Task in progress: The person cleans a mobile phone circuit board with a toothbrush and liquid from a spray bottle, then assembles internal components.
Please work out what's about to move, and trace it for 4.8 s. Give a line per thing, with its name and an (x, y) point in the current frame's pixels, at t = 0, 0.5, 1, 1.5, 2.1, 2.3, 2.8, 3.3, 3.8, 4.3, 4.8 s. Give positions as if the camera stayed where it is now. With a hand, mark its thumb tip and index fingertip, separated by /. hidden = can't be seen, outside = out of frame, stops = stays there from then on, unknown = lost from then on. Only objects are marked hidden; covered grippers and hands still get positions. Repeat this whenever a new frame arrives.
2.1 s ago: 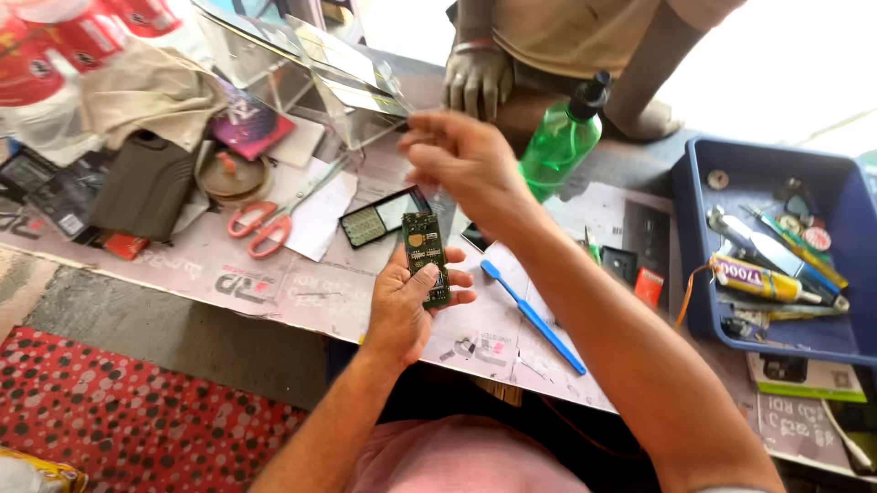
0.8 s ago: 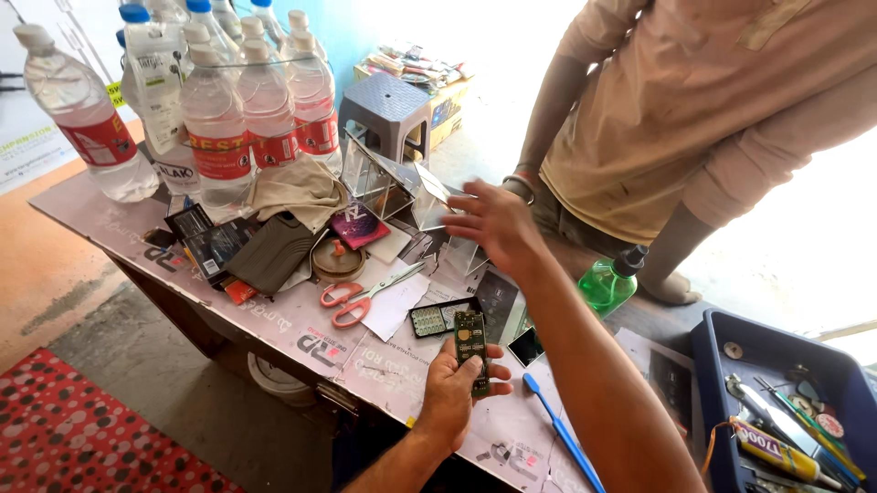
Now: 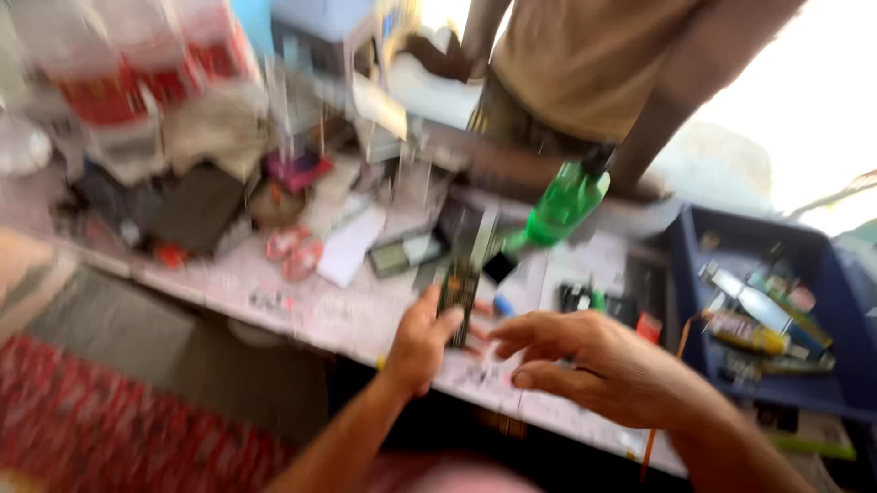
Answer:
green phone circuit board: (458, 299) (476, 290) (467, 304) (456, 298) (459, 297) (461, 298) (488, 306) (484, 300) (488, 299) (497, 300) (493, 303)
blue toothbrush: (504, 310) (504, 310) (544, 340) (544, 284) stops
small phone LCD screen: (499, 267) (499, 267) (499, 267) (503, 264) (503, 276) (501, 278) (508, 280) stops
left hand: (458, 310)/(471, 287) (476, 298)/(485, 277) (457, 304)/(477, 289) (450, 300)/(468, 284) (446, 297)/(468, 288) (446, 296)/(472, 286) (473, 322)/(495, 292) (472, 312)/(487, 296) (473, 313)/(483, 283) (486, 318)/(498, 317) (484, 325)/(494, 320)
right hand: (523, 380)/(503, 344) (588, 320)/(605, 305) (548, 352)/(559, 336) (507, 293)/(519, 260) (513, 308)/(515, 260) (511, 303)/(512, 259) (503, 293)/(504, 264) (494, 327)/(505, 298) (504, 325)/(517, 294) (507, 332)/(520, 305) (511, 336)/(515, 313)

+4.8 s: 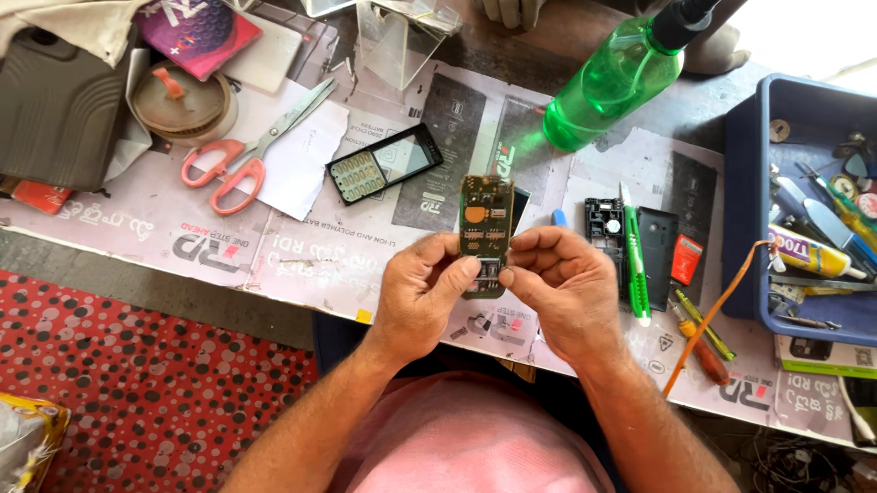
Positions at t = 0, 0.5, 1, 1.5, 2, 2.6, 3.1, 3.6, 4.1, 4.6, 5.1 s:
green phone circuit board: (485, 236) (477, 245) (456, 257) (457, 253) (445, 256) (444, 259) (452, 252) (440, 249) (450, 249) (451, 259) (454, 264)
green utility knife: (634, 256) (634, 256) (634, 256) (634, 256) (634, 256) (632, 253) (677, 250) (542, 299) (555, 230) stops
left hand: (471, 267)/(486, 259) (461, 264)/(478, 238) (461, 258)/(483, 241) (456, 253)/(481, 228) (449, 259)/(472, 233) (465, 278)/(476, 235) (470, 273)/(480, 232) (408, 233)/(470, 226) (440, 256)/(478, 225) (445, 263)/(477, 239) (429, 251)/(478, 244)
right hand: (507, 276)/(514, 246) (503, 279)/(512, 256) (485, 291)/(491, 271) (465, 304)/(481, 277) (492, 323)/(499, 297) (635, 287)/(651, 255) (675, 301)/(689, 260) (541, 348)/(546, 292) (464, 311)/(489, 275) (462, 300)/(487, 269) (493, 288)/(502, 259)

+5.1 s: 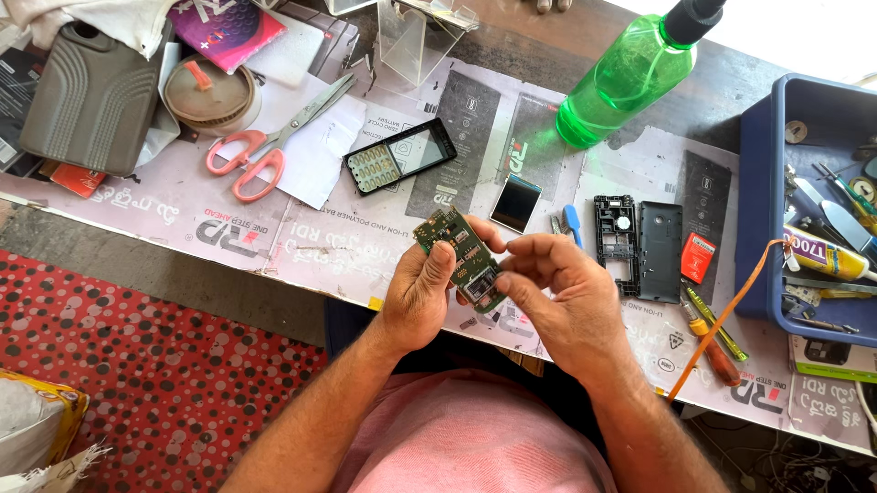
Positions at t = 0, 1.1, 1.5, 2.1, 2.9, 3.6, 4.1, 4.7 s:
green phone circuit board: (462, 260) (487, 245) (485, 251) (497, 243) stops
green spray bottle: (628, 79) (628, 79) (628, 79) (628, 79) (628, 79) (693, 99) (718, 87) (718, 87)
left hand: (437, 247)/(485, 240) (488, 276)/(494, 264) (493, 273)/(498, 249) (501, 271)/(504, 249) (509, 271)/(507, 257) (500, 260)/(505, 251) (498, 254)/(503, 250) (480, 248)/(501, 238)
right hand: (501, 284)/(510, 256) (514, 273)/(505, 259) (514, 271)/(508, 263) (519, 273)/(510, 257) (531, 263)/(525, 249) (669, 78)/(702, 79) (531, 261)/(526, 247) (512, 271)/(502, 267)

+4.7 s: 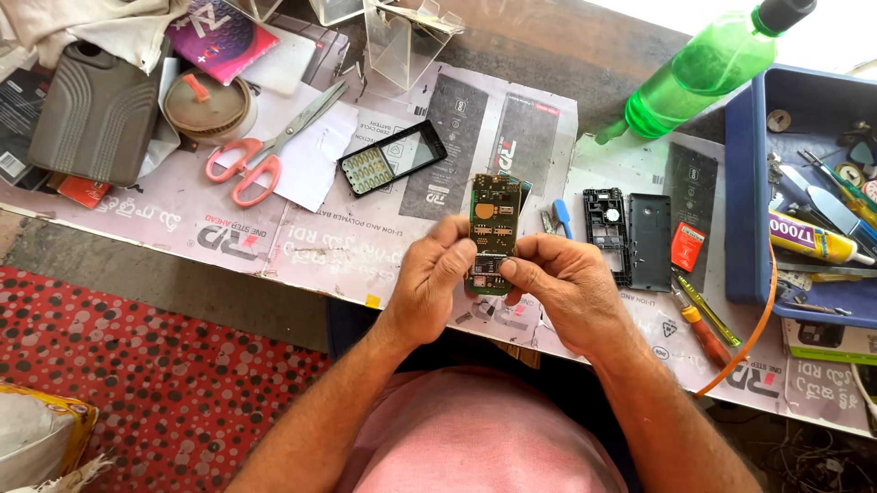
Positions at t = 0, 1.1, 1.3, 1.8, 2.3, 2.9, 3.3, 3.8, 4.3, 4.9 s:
green phone circuit board: (492, 234) (473, 238) (477, 239) (483, 238) (484, 238) (489, 235) (492, 239) (489, 254) (469, 244) (474, 248)
left hand: (469, 245)/(491, 235) (473, 246)/(462, 208) (475, 249)/(467, 210) (454, 232)/(469, 211) (469, 245)/(470, 209) (459, 243)/(475, 214) (470, 258)/(480, 226) (471, 275)/(486, 251) (460, 269)/(475, 214) (476, 287)/(487, 229)
right hand: (503, 267)/(494, 263) (532, 282)/(540, 260) (489, 262)/(491, 237) (503, 257)/(496, 235) (498, 262)/(492, 234) (511, 263)/(504, 237) (515, 264)/(508, 240) (519, 273)/(527, 242) (510, 275)/(519, 247) (497, 292)/(513, 248)

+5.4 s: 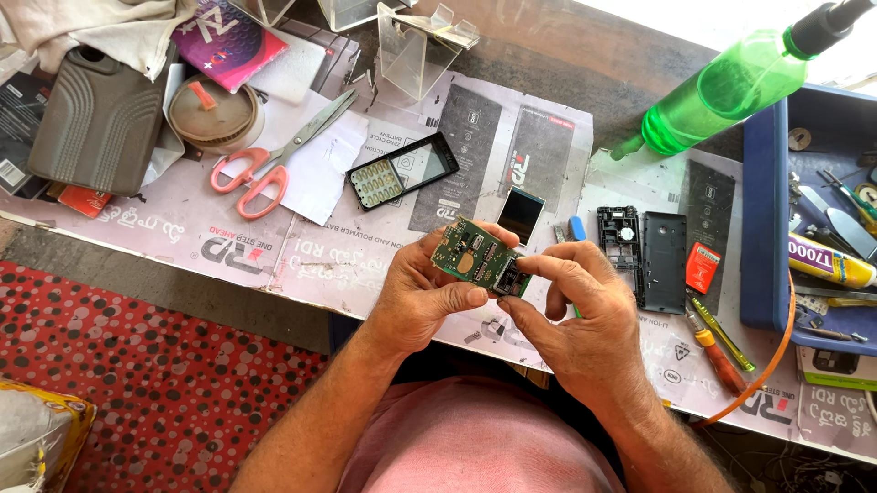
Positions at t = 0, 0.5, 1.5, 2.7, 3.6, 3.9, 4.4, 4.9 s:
green phone circuit board: (482, 260) (487, 261) (486, 258) (490, 257) (482, 249) (467, 249) stops
blue toothbrush: (578, 230) (578, 230) (578, 230) (578, 230) (578, 230) (578, 230) (578, 230) (611, 275)
left hand: (484, 298)/(495, 241) (483, 297)/(499, 241) (495, 284)/(501, 255) (497, 283)/(499, 247) (494, 272)/(490, 236) (478, 269)/(478, 226) (476, 270)/(482, 227) (470, 275)/(487, 232)
right hand: (504, 305)/(519, 263) (523, 298)/(538, 265) (514, 278)/(507, 261) (516, 277)/(509, 262) (527, 265)/(528, 243) (712, 265)/(736, 244) (588, 263)/(599, 258) (611, 245)/(617, 245)

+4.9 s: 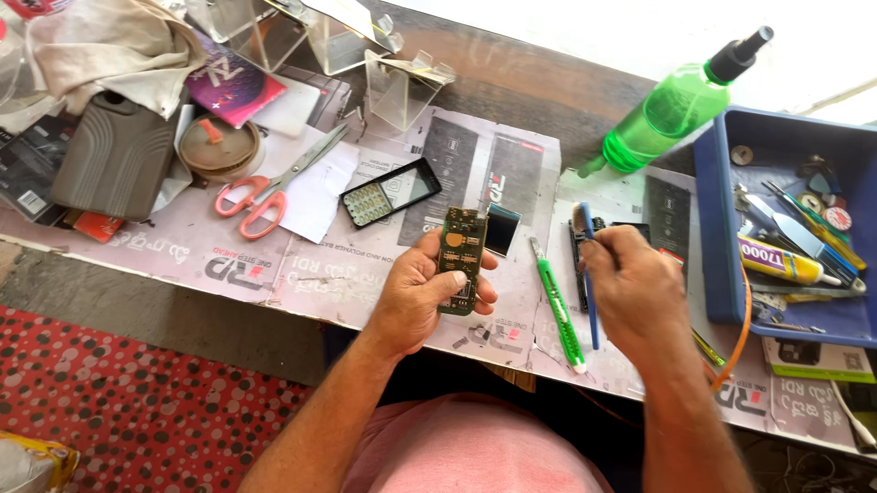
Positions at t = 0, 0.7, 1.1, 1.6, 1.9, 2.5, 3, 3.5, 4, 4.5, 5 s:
green spray bottle: (669, 116) (669, 116) (669, 116) (669, 116) (663, 113) (622, 385) (539, 446) (568, 368) (553, 350) (549, 347) (551, 341)
blue toothbrush: (589, 274) (560, 279) (563, 276) (535, 246) stops
left hand: (461, 279)/(476, 240) (462, 287)/(477, 227) (460, 271)/(473, 252) (449, 268)/(462, 236) (449, 274)/(463, 244) (448, 274)/(462, 248) (450, 275)/(464, 249) (454, 296)/(481, 252) (455, 301)/(488, 257) (457, 300)/(489, 258) (457, 300)/(488, 251)
right hand: (587, 248)/(594, 249) (554, 274)/(553, 248) (563, 275)/(565, 254) (646, 129)/(757, 80) (649, 79)/(748, 40) (696, 355)/(591, 271) (594, 438)/(507, 354) (528, 356)/(571, 263) (513, 326)/(540, 229) (508, 318)/(539, 234) (512, 309)/(545, 221)

